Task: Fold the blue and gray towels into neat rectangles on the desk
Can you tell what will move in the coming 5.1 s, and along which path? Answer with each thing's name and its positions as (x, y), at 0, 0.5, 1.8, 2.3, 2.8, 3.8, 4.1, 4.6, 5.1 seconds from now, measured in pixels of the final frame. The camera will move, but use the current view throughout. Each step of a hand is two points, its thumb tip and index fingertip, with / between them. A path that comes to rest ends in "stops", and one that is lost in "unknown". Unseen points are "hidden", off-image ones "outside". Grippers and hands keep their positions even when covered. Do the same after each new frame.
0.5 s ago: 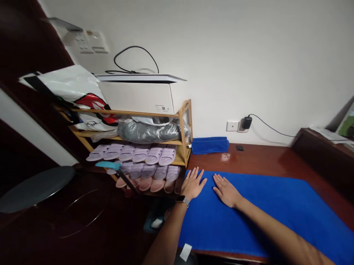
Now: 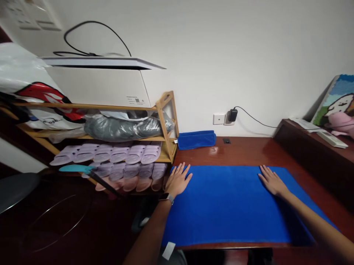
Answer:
large blue towel with white tag: (238, 202) (238, 202) (238, 202) (238, 202) (238, 202) (233, 201) (233, 201) (238, 201) (206, 212)
left hand: (191, 174)/(189, 165) (189, 173)/(188, 165) (194, 212)/(187, 196) (187, 217)/(182, 200) (176, 221)/(174, 204) (336, 250)/(334, 242) (335, 240)/(333, 240) (281, 226)/(285, 211) (165, 250)/(169, 243)
right hand: (259, 175)/(260, 167) (279, 174)/(281, 167) (283, 187)/(280, 176) (306, 222)/(294, 208) (307, 222)/(294, 204) (287, 169)/(281, 166) (289, 166)/(285, 165) (268, 154)/(263, 154) (185, 163)/(181, 166)

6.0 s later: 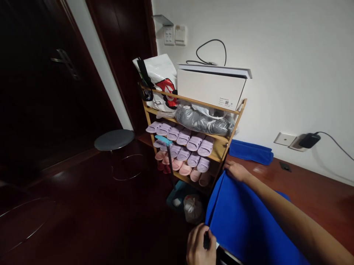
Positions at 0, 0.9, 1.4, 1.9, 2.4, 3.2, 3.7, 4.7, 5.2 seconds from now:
large blue towel with white tag: (249, 221) (255, 220) (256, 219) (314, 218) outside hidden (310, 243) (294, 235) (294, 235)
left hand: (206, 230)/(209, 228) (209, 227)/(209, 224) (207, 222)/(208, 222) (251, 184)/(252, 176) outside/(339, 173) outside (268, 176)/(272, 175) (284, 210)/(279, 196) (283, 215)/(276, 197)
right hand: (228, 170)/(223, 170) (236, 171)/(233, 171) (246, 164)/(244, 165) outside unknown

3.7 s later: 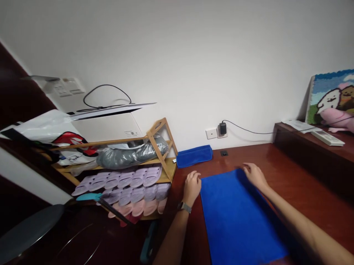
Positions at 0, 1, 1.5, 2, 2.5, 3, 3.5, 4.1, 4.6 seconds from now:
large blue towel with white tag: (238, 215) (231, 214) stops
left hand: (199, 177)/(203, 175) (218, 199)/(215, 188) (221, 203)/(216, 189) (245, 186)/(242, 178) (203, 186)/(200, 178) (202, 186)/(199, 176) (251, 188)/(244, 177) (208, 186)/(204, 178) (207, 186)/(202, 178)
right hand: (244, 167)/(241, 164) (243, 198)/(244, 184) (244, 185)/(245, 176) (245, 186)/(245, 176) stops

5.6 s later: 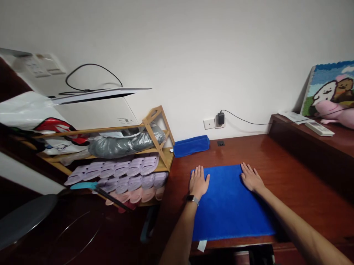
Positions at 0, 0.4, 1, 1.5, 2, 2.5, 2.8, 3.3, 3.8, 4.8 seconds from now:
left hand: (207, 175)/(201, 167) (208, 175)/(202, 167) (209, 171)/(204, 165) (195, 173)/(191, 166) (231, 175)/(226, 167) (204, 179)/(198, 171) (204, 179)/(198, 171) (236, 185)/(230, 173) (204, 199)/(199, 186) (255, 200)/(248, 185)
right hand: (242, 173)/(242, 165) (240, 172)/(241, 165) (240, 170)/(240, 163) (240, 170)/(240, 162) (240, 170)/(241, 163) (240, 170)/(240, 162) (244, 177)/(244, 169) (244, 180)/(244, 170) (244, 179)/(244, 170) (251, 196)/(249, 184)

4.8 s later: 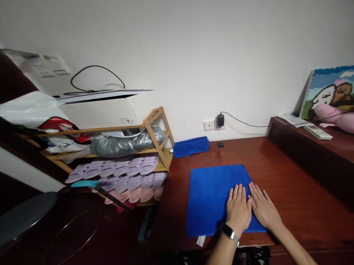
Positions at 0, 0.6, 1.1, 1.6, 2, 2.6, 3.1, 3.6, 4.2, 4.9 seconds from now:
left hand: (253, 201)/(246, 187) (198, 212)/(194, 196) (199, 211)/(195, 195) (211, 207)/(206, 190) (231, 212)/(224, 195) (202, 216)/(194, 199) (201, 215)/(195, 198) (250, 201)/(245, 186) (201, 201)/(196, 188) (248, 192)/(242, 179)
right hand: (249, 198)/(248, 186) (250, 200)/(249, 187) (253, 212)/(252, 197) (252, 212)/(253, 197) (253, 213)/(253, 197) (252, 206)/(253, 191) (249, 200)/(249, 187) (250, 200)/(248, 188) (248, 195)/(248, 183) (245, 190)/(245, 180)

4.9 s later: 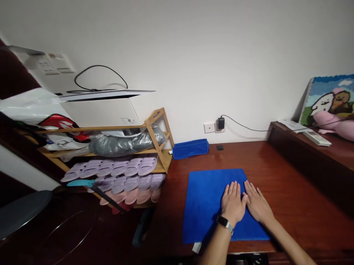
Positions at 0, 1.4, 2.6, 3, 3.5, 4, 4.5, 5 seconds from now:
left hand: (247, 196)/(241, 183) (197, 193)/(192, 183) (200, 187)/(196, 177) (200, 187)/(196, 177) (208, 184)/(205, 174) (215, 177)/(212, 170) (195, 178)/(194, 169) (230, 190)/(226, 179)
right hand: (244, 194)/(244, 184) (241, 186)/(242, 176) (240, 181)/(240, 173) (236, 176)/(238, 169) (237, 176)/(238, 169) (237, 177)/(238, 170) (240, 183)/(241, 175) (241, 187)/(242, 178)

